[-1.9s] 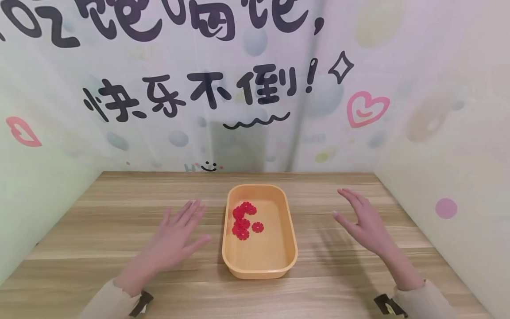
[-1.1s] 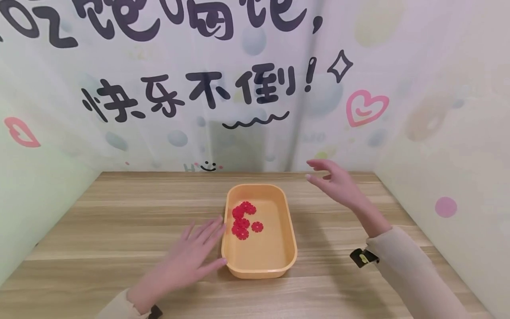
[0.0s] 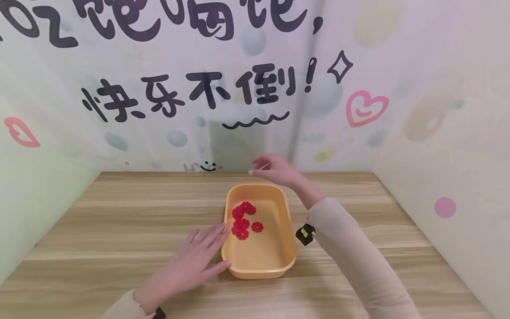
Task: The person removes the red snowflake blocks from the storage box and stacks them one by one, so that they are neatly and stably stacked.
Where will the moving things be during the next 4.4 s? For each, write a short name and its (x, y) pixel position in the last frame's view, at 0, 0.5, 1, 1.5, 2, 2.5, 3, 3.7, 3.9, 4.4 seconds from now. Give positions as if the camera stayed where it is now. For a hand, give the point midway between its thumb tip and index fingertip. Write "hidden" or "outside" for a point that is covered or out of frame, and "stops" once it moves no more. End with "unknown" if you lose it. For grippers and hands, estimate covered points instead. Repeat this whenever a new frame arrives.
right hand: (250, 169) (245, 190) (251, 204) (250, 209) (249, 211) stops

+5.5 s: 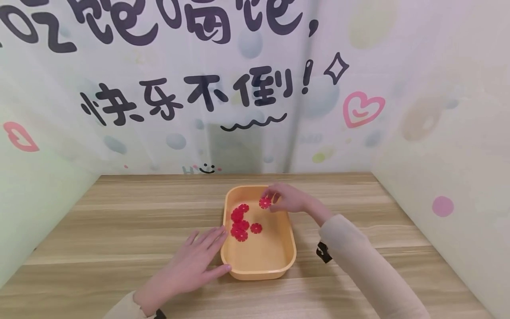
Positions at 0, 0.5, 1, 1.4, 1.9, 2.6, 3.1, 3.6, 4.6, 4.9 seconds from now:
red snowflake block: (265, 203) (280, 207) (301, 213) (305, 220) (309, 230) stops
right hand: (265, 204) (279, 208) (298, 215) (304, 222) (308, 233) (307, 220) (277, 189) (245, 190) (237, 216) (237, 218)

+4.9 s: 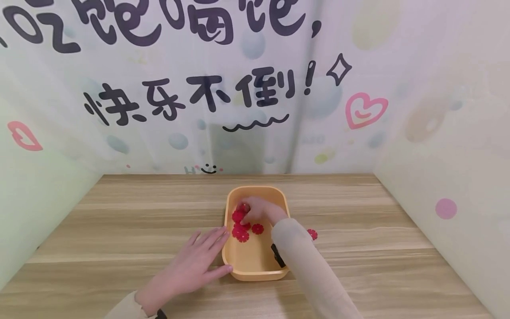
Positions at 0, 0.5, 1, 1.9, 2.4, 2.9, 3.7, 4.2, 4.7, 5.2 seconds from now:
red snowflake block: (237, 216) (238, 216) (237, 216) (247, 200) (258, 209) (272, 211) (304, 220) (313, 231) stops
right hand: (238, 218) (238, 218) (237, 218) (248, 202) (258, 209) (272, 213) (304, 222) (312, 234) stops

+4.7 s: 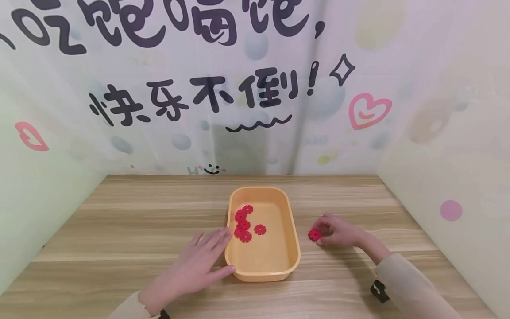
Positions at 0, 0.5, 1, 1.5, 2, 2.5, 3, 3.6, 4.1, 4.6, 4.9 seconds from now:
right hand: (314, 237) (314, 237) (314, 237) (314, 237) (314, 237) (315, 229) (314, 236) (313, 232) (288, 199) (254, 197) (243, 206)

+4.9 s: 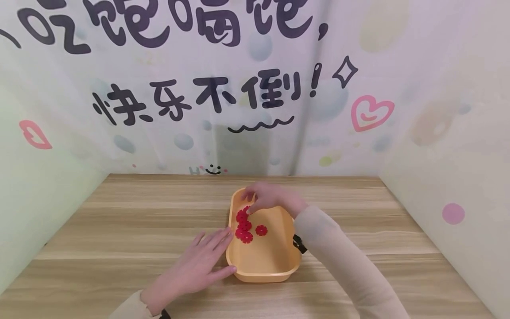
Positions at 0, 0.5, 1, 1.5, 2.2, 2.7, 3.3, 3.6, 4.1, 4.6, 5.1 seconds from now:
red snowflake block: (244, 223) (244, 223) (244, 223) (244, 223) (242, 224) (242, 222) (249, 201) (257, 201) (262, 211) (273, 213) (289, 217)
right hand: (244, 207) (241, 217) (241, 219) (241, 220) (239, 223) (241, 223) (246, 203) (256, 204) (261, 211) (271, 215) (287, 219)

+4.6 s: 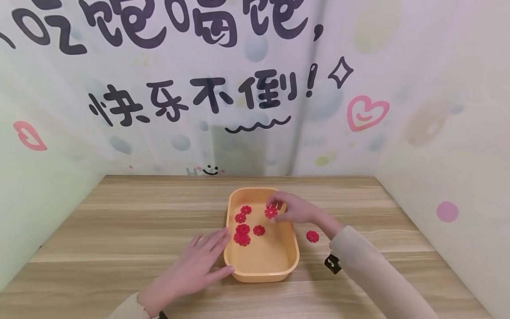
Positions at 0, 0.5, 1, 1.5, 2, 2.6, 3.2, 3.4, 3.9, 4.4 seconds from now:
red snowflake block: (271, 212) (286, 216) (304, 219) (313, 229) (314, 233) stops
right hand: (269, 214) (285, 218) (302, 221) (311, 232) (312, 236) (311, 237) unknown

